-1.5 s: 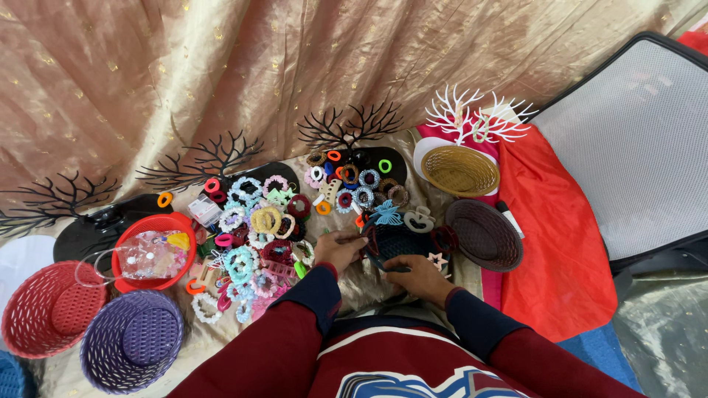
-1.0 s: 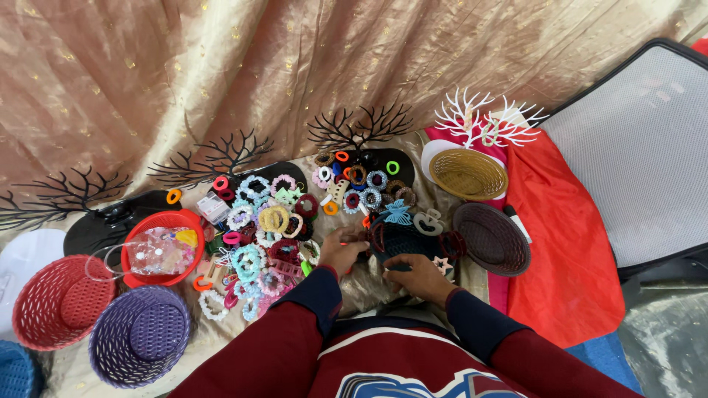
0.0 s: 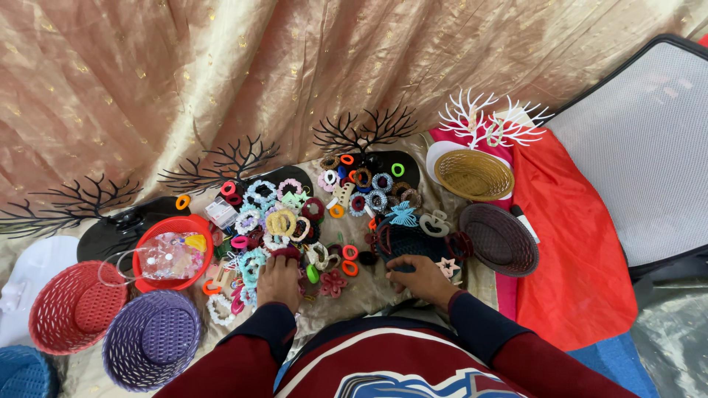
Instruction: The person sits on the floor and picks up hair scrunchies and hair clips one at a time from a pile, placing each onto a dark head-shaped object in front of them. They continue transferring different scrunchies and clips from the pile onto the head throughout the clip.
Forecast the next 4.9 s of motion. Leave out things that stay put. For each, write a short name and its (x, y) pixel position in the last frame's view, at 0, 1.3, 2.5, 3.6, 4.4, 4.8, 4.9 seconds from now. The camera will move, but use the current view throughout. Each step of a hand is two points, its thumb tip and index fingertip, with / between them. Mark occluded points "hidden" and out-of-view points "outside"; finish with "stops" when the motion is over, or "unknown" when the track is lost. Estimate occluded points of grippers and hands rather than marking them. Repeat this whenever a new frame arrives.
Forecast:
mauve claw clip: hidden (385, 261) (400, 265) (409, 271) (421, 269) stops
left hand: (295, 282)/(294, 264) (380, 265)/(383, 252) (375, 271)/(378, 268) (412, 256)/(396, 259) (416, 262)/(402, 266) (415, 261)/(401, 269) (415, 263)/(399, 272)
right hand: (389, 276)/(388, 268) (392, 278)/(398, 262) (394, 277)/(405, 269) (449, 275)/(446, 282) (451, 270)/(452, 278) (455, 268)/(456, 273) (456, 267)/(456, 271)

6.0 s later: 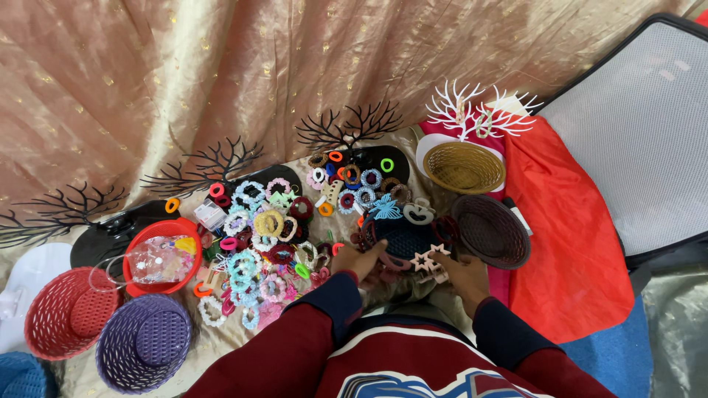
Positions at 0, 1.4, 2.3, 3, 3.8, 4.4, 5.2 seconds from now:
dark teal basket with clips on its rim: (402, 239) (392, 239) (382, 239) stops
pale pink star claw clip: (430, 261) (418, 262) hidden (411, 266) stops
cream claw clip: (306, 254) (315, 231) (329, 227) (404, 236) (395, 235) (382, 240) (383, 242)
left hand: (384, 244)/(372, 266) (309, 235)/(307, 229) (321, 229)/(310, 227) (366, 247)/(362, 234) (352, 250)/(347, 245) (332, 237)/(331, 233) (268, 216)/(261, 200)
right hand: (434, 255)/(457, 258) (432, 250)/(449, 240) (377, 246)/(380, 227) (409, 237)/(411, 232) (408, 238)/(412, 233) (393, 242)/(393, 230) (401, 234)/(404, 225)

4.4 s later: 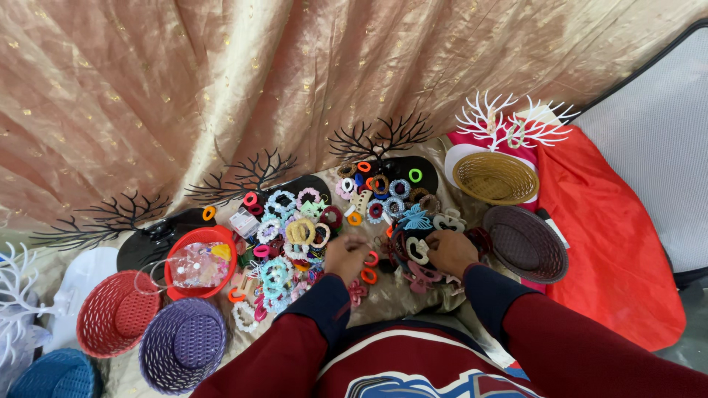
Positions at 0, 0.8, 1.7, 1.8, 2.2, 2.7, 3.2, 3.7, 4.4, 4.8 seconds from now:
small translucent pink clip: hidden hidden (396, 208) (405, 211) (405, 206) (424, 215) (444, 250) stops
tan yellow scrunchie: (300, 231) (309, 219) (387, 228) (397, 232) (390, 224) (363, 233) (353, 246) (353, 246) (358, 249) hidden
left hand: (369, 246)/(367, 241) (307, 223)/(300, 208) (390, 210)/(387, 199) (396, 211)/(395, 201) (390, 218)/(382, 195) (361, 229)/(359, 219) (351, 242)/(347, 234) (351, 241)/(347, 233) (345, 239)/(340, 230) (386, 242)/(377, 225)
right hand: (429, 252)/(429, 240) (440, 244)/(442, 236) (425, 226)/(430, 213) (420, 225)/(421, 214) (417, 211)/(408, 213) (438, 218)/(432, 222) (449, 247)/(458, 250) (444, 251)/(452, 252) (493, 242)/(497, 242) (491, 261)/(499, 262)

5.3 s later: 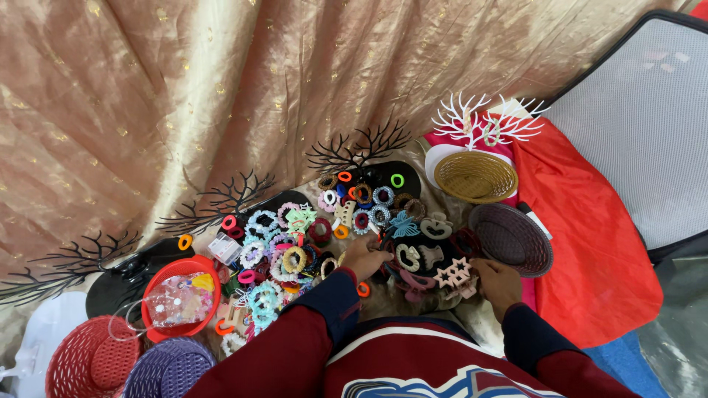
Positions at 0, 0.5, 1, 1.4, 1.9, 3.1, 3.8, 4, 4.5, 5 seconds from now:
dark teal basket with clips on its rim: (421, 255) (423, 245) (444, 225) (490, 204) (545, 175) (562, 169) (568, 171) stops
dark brown woven basket: (510, 240) (510, 240) (510, 240) (510, 240) (510, 240) (510, 240) (514, 235) (514, 240) (476, 244) (437, 246)
mauve claw clip: (416, 283) (413, 277) (431, 255) (470, 234) (521, 206) (532, 172) (538, 173) stops
pale pink star claw clip: (454, 274) (456, 265) (484, 243) (534, 225) (592, 196) (568, 189) (573, 197) stops
cream claw clip: (407, 258) (406, 250) (424, 227) (462, 207) (515, 179) (544, 160) (551, 164) stops
small translucent pink clip: (431, 255) (430, 247) (450, 227) (489, 207) (543, 181) (558, 174) (566, 177) stops
left hand: (390, 256)/(377, 238) (389, 243)/(380, 232) (391, 199)/(398, 205) (434, 175)/(440, 185) (500, 141)/(498, 150) (491, 150)/(473, 160) (508, 194)/(488, 208) (502, 200)/(482, 213) (453, 213)/(441, 224) (407, 238)/(393, 254)
right hand: (476, 261)/(470, 264) (480, 254)/(472, 253) (499, 239)/(489, 235) (540, 220)/(529, 216) (595, 198)/(582, 195) (591, 195)/(584, 191) (551, 244)/(552, 236) (555, 249)/(552, 239) (517, 253)/(512, 242) (482, 256)/(481, 231)

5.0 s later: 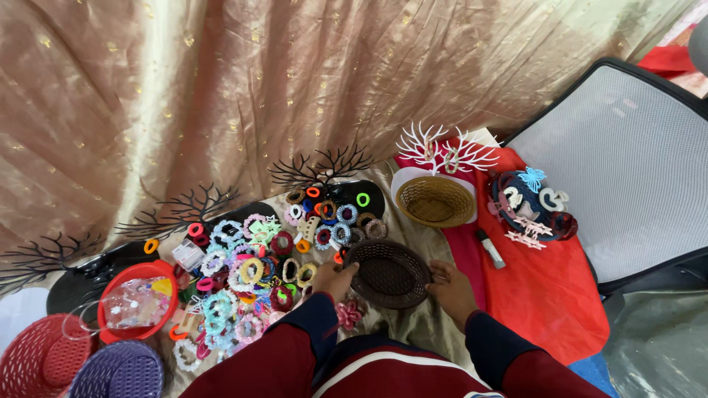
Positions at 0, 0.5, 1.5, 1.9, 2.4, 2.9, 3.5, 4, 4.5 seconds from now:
dark brown woven basket: (388, 273) (372, 278) (352, 282) (352, 282) (362, 284) (363, 284) (362, 282) (358, 286) (366, 288)
dusty pink bow claw clip: hidden hidden (323, 285) (345, 285) (388, 254) (387, 259) stops
left hand: (356, 265)/(343, 279) (315, 298)/(305, 285) (321, 282)/(318, 271) (342, 272)/(336, 270) (337, 288)/(331, 273) (338, 289)/(332, 274) (338, 292)/(332, 275) (341, 302)/(338, 279) (298, 287)/(286, 269)
right hand: (429, 287)/(431, 262) (402, 297)/(423, 280) (361, 295)/(378, 269) (346, 293)/(355, 280) (390, 262)/(397, 247) (391, 258)/(393, 245) (389, 264)/(396, 233) (375, 300)/(380, 276) (362, 329)/(363, 305)

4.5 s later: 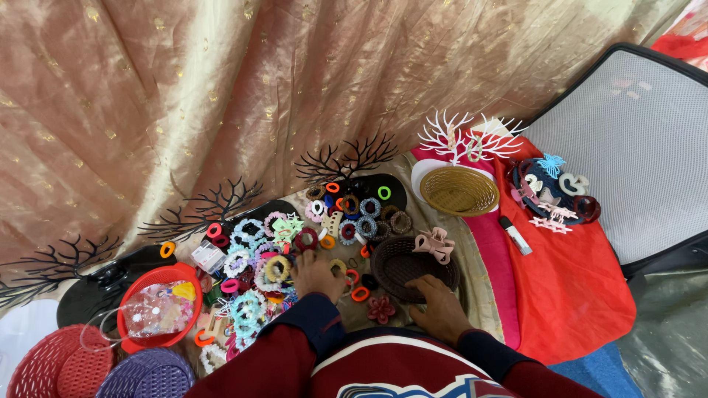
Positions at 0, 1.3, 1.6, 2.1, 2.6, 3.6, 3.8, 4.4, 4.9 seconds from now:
dusty pink bow claw clip: (435, 244) (435, 244) (435, 244) (435, 244) (435, 244) (406, 232) stops
mint green star claw clip: (288, 228) (286, 224) (292, 224) (324, 227) (385, 273) (442, 254) stops
left hand: (339, 274)/(324, 257) (283, 239)/(271, 241) (285, 240)/(279, 236) (314, 236)/(312, 229) (374, 271)/(376, 261) (376, 302)/(374, 281) stops
right hand: (412, 310)/(409, 286) (413, 310)/(410, 286) (411, 308)/(408, 285) (391, 279)/(391, 253) (386, 284)/(394, 256) (445, 255)/(464, 250) (451, 252)/(464, 253) (440, 252)/(456, 239) (443, 248)/(452, 246)

